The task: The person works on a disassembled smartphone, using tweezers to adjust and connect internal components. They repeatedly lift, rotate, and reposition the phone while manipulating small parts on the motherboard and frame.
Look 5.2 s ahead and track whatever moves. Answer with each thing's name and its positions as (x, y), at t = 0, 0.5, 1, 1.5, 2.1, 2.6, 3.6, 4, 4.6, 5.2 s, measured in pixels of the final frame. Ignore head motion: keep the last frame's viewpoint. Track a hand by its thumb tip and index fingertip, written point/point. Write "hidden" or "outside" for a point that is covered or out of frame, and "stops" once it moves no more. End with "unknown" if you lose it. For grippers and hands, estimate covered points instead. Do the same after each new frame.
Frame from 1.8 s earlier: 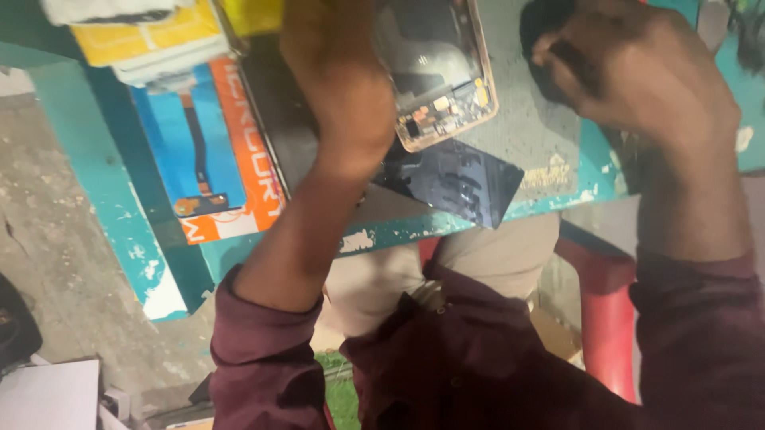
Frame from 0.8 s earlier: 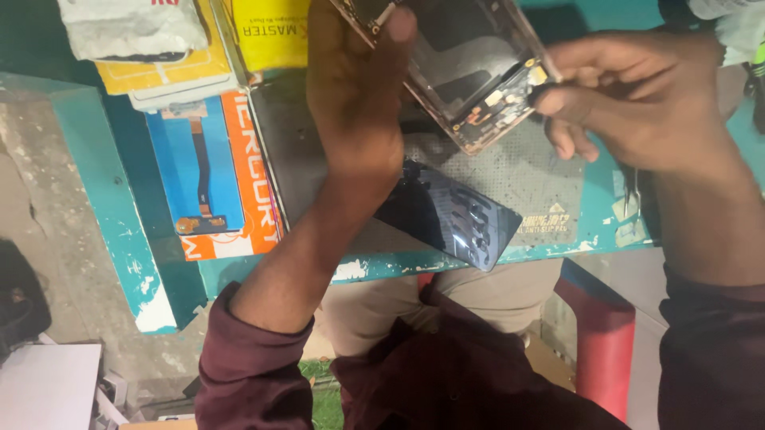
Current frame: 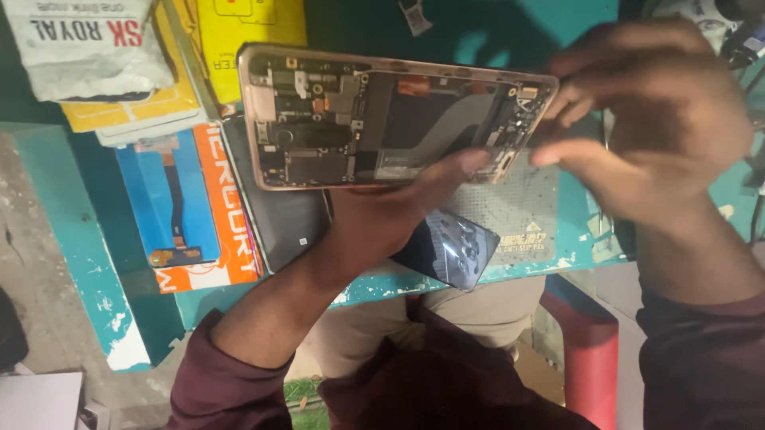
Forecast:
opened rose-gold smartphone frame: (394, 119) (393, 132) (410, 155) (392, 139) (378, 106) (380, 104) (398, 130) (382, 127) (384, 122) (469, 286)
left hand: (471, 170)/(456, 122) (460, 179)/(476, 146) (440, 165)/(469, 144) (463, 168)/(457, 127) (458, 154)/(464, 133) (464, 150)/(469, 138) (457, 167)/(481, 139) (439, 153)/(460, 117) (448, 154)/(452, 125) (507, 321)/(500, 291)
right hand: (537, 149)/(581, 69) (510, 125)/(530, 107) (510, 128)/(531, 106) (510, 133)/(526, 109) (496, 132)/(516, 90) (498, 133)/(510, 112) (543, 149)/(531, 103) (559, 174)/(511, 109) (553, 158)/(501, 116) (499, 332)/(562, 266)

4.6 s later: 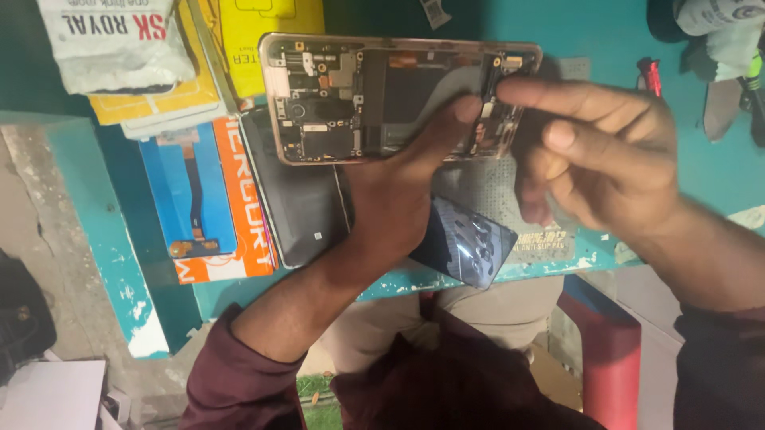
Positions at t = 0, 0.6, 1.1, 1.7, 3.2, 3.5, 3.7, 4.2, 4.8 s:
opened rose-gold smartphone frame: (397, 100) (479, 269) (582, 186) (592, 139) (458, 222) (480, 206) (483, 194) (493, 196) (491, 205)
black glossy phone screen panel: (464, 242) (464, 242) (404, 204) (464, 236) (227, 173) (249, 209) stops
left hand: (458, 132)/(463, 103) (517, 305)/(510, 275) (461, 284)/(470, 221) (440, 269)/(475, 207) (355, 204)/(300, 164) (490, 244)/(478, 172) (500, 236)/(499, 179) (506, 229)/(495, 178) (499, 231)/(486, 188)
right hand: (564, 132)/(512, 93) (509, 318)/(572, 242) (559, 256)/(657, 181) (580, 203)/(600, 170) (468, 240)/(519, 140) (486, 240)/(524, 139) (544, 195)/(555, 171) (547, 193)/(527, 193) (546, 199)/(520, 194)

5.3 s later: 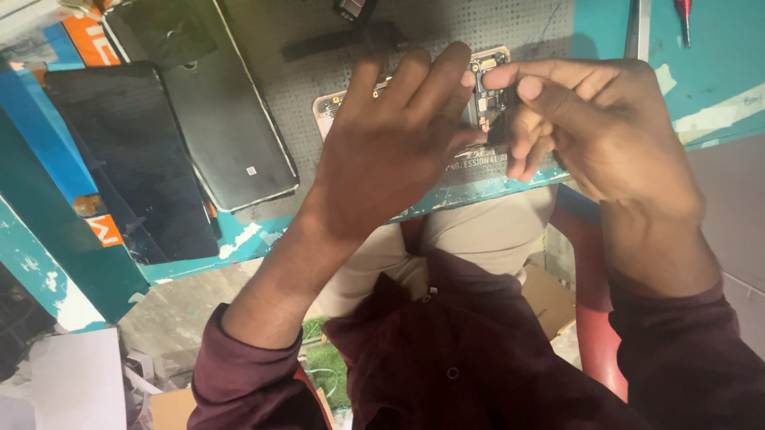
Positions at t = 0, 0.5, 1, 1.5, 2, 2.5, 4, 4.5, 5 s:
opened rose-gold smartphone frame: (460, 107) (460, 106) (461, 104) (458, 103) (464, 107) (463, 108) (449, 106) stops
left hand: (474, 142)/(450, 83) (480, 146)/(447, 82) (483, 143)/(448, 83) (478, 142)/(449, 77) (481, 142)/(455, 77) (478, 141)/(458, 67) (471, 147)/(468, 85) stops
right hand: (527, 80)/(493, 82) (533, 75)/(502, 76) (528, 78)/(497, 77) (531, 76)/(500, 77) (529, 71)/(500, 78) (532, 69)/(501, 77) (568, 64)/(535, 70) stops

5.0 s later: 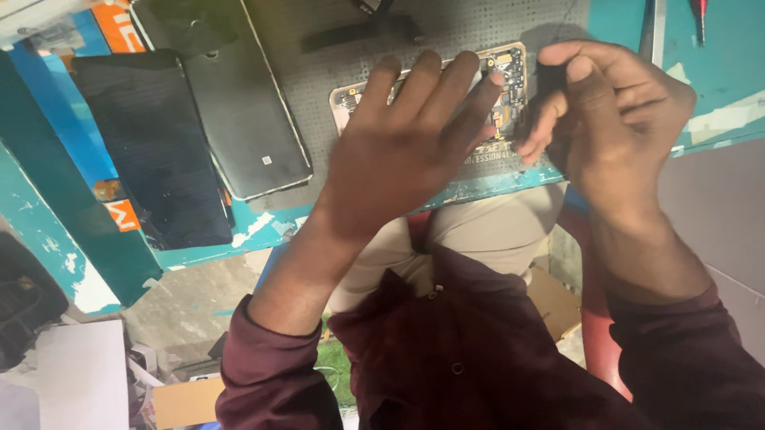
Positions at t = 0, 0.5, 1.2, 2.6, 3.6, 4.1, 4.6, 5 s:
right hand: (582, 63)/(548, 69) (580, 64)/(546, 72) (607, 53)/(566, 67) (535, 97)/(510, 93) (585, 66)/(548, 78) (592, 66)/(553, 74) (591, 66)/(553, 74) (584, 67)/(549, 76)

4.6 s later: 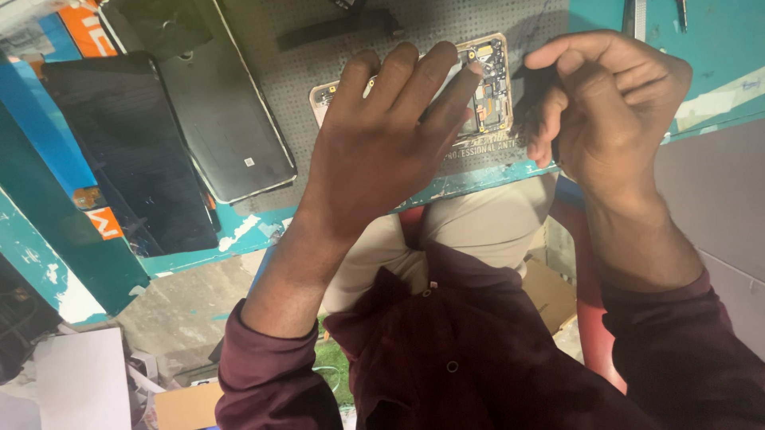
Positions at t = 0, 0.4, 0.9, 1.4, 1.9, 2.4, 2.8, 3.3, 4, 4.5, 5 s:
left hand: (457, 115)/(460, 69) (455, 116)/(452, 73) (454, 117)/(451, 74) (452, 117)/(453, 75) (450, 114)/(450, 74) (449, 110)/(453, 72) (449, 113)/(455, 71) (450, 116)/(457, 72) (448, 114)/(455, 72) (439, 111)/(447, 67) (440, 107)/(447, 70)
right hand: (573, 51)/(535, 61) (566, 52)/(532, 63) (568, 51)/(534, 61) (572, 50)/(535, 64) (570, 51)/(534, 64) (567, 52)/(531, 66) (566, 53)/(532, 65) (561, 55)/(528, 64) (565, 52)/(529, 61) (652, 43)/(626, 42) (646, 28)/(670, 19)

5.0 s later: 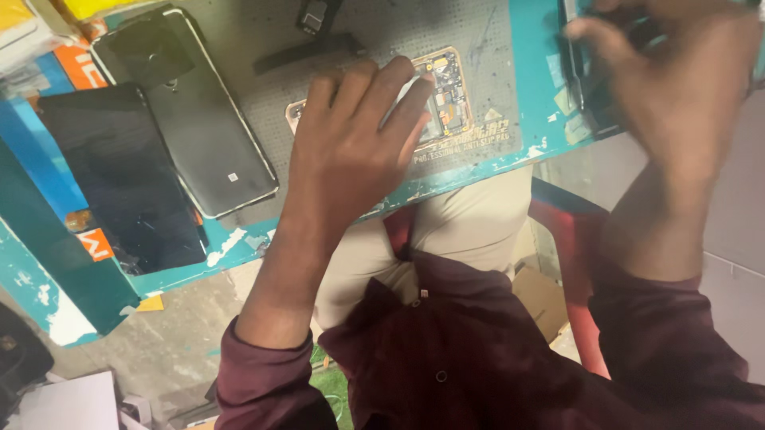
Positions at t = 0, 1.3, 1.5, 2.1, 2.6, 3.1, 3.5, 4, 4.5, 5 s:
opened rose-gold smartphone frame: (406, 105) (417, 97) stops
metal tweezers: (574, 60) (519, 167) (517, 168) (502, 173) (500, 171) (492, 171) stops
left hand: (413, 117)/(416, 82) (426, 114)/(430, 72) (427, 110)/(429, 71) (434, 112)/(430, 70) (429, 116)/(432, 68) (431, 121)/(434, 75) (430, 121)/(433, 74) (432, 121)/(424, 80) stops
right hand: (599, 37)/(620, 27) (500, 163)/(514, 164) (496, 164)/(510, 166) (481, 170)/(493, 171) (482, 169)/(492, 169) (478, 166)/(481, 166) (459, 177)/(470, 168) (461, 161)/(463, 162) (462, 159)/(459, 160) (473, 166)/(474, 169)

